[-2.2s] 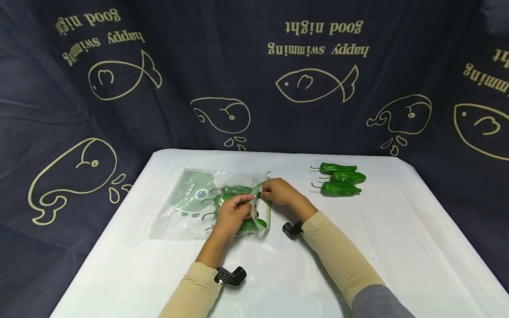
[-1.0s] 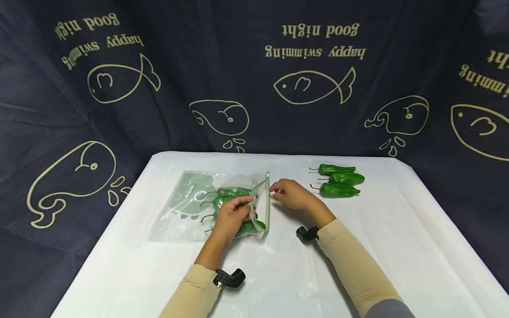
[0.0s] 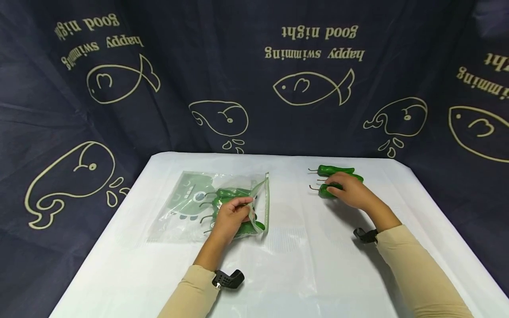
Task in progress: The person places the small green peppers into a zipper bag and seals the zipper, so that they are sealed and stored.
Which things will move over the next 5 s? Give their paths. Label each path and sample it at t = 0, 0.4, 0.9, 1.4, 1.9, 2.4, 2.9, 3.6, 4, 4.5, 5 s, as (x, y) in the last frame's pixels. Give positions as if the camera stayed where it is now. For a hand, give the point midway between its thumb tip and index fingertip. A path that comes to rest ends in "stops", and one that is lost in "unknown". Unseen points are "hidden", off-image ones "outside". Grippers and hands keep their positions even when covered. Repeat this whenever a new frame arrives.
small green pepper: (330, 192) (335, 191) (336, 191) (334, 189) (334, 188) (334, 187) (333, 187) (332, 191) (331, 190) (325, 191) (318, 193)
right hand: (328, 186) (341, 187) (343, 189) (344, 192) (344, 192) (344, 192) (343, 190) (341, 197) (339, 196) (333, 196) (326, 198)

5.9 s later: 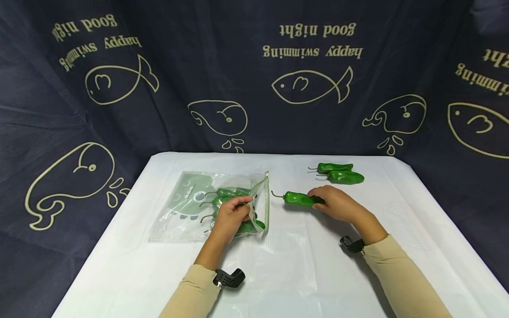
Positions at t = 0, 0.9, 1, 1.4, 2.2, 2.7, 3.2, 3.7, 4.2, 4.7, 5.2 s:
small green pepper: (301, 200) (285, 201) (283, 201) (276, 198) (269, 198) (266, 197) (262, 196) stops
right hand: (312, 203) (294, 203) (292, 203) (286, 202) (277, 199) (272, 199) (267, 198) stops

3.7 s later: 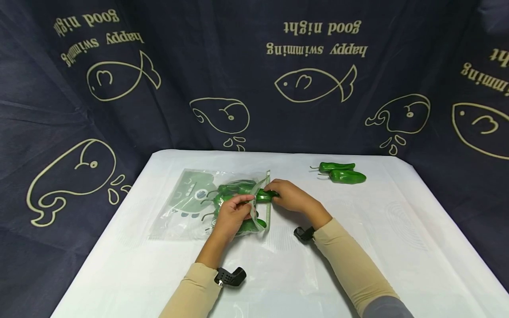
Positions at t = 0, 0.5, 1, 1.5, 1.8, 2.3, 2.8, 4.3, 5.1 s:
small green pepper: (262, 195) (261, 194) (261, 196) (260, 195) (259, 195) (257, 194) (254, 194) (241, 192) (238, 191)

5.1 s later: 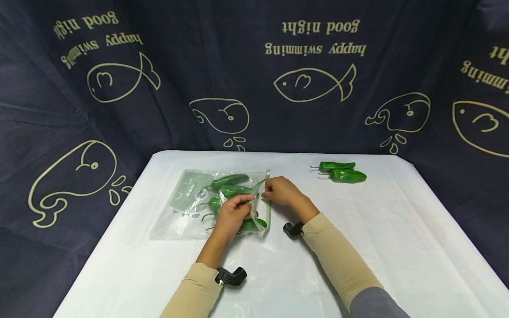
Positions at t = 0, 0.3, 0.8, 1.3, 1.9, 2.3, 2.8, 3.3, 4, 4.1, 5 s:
small green pepper: (348, 176) (348, 176) (348, 176) (348, 176) (345, 176) (346, 175) (345, 175) (344, 174) (345, 178) (345, 177) (331, 177)
right hand: (266, 195) (273, 192) (293, 188) (322, 182) (349, 176) (353, 176) (352, 176) (352, 175) (353, 177) (353, 177) (340, 179)

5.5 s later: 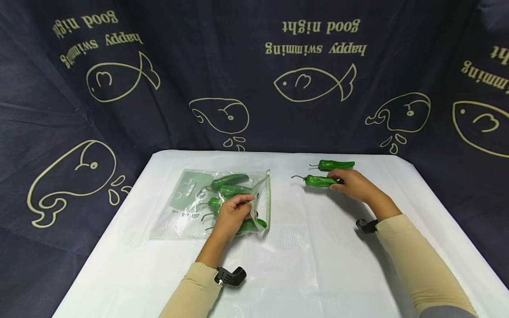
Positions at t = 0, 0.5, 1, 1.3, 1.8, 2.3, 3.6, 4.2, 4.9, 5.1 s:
small green pepper: (321, 182) (314, 184) (307, 185) (306, 187) (304, 188) (302, 190) (282, 202) (273, 200) (270, 198) (267, 199)
right hand: (330, 183) (325, 185) (319, 187) (318, 189) (316, 190) (314, 193) (292, 203) (284, 201) (276, 200) (274, 199)

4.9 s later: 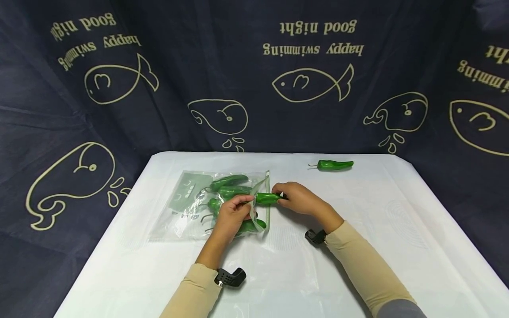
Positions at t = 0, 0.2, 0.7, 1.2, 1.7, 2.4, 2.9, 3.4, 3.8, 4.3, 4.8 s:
small green pepper: (269, 199) (267, 199) (264, 197) (261, 196) (258, 196) (257, 196) (256, 196) (257, 196) (257, 196) (255, 194) (253, 193)
right hand: (275, 200) (274, 200) (271, 198) (267, 197) (264, 197) (262, 196) (261, 196) (265, 198) (266, 197) (264, 193) (263, 192)

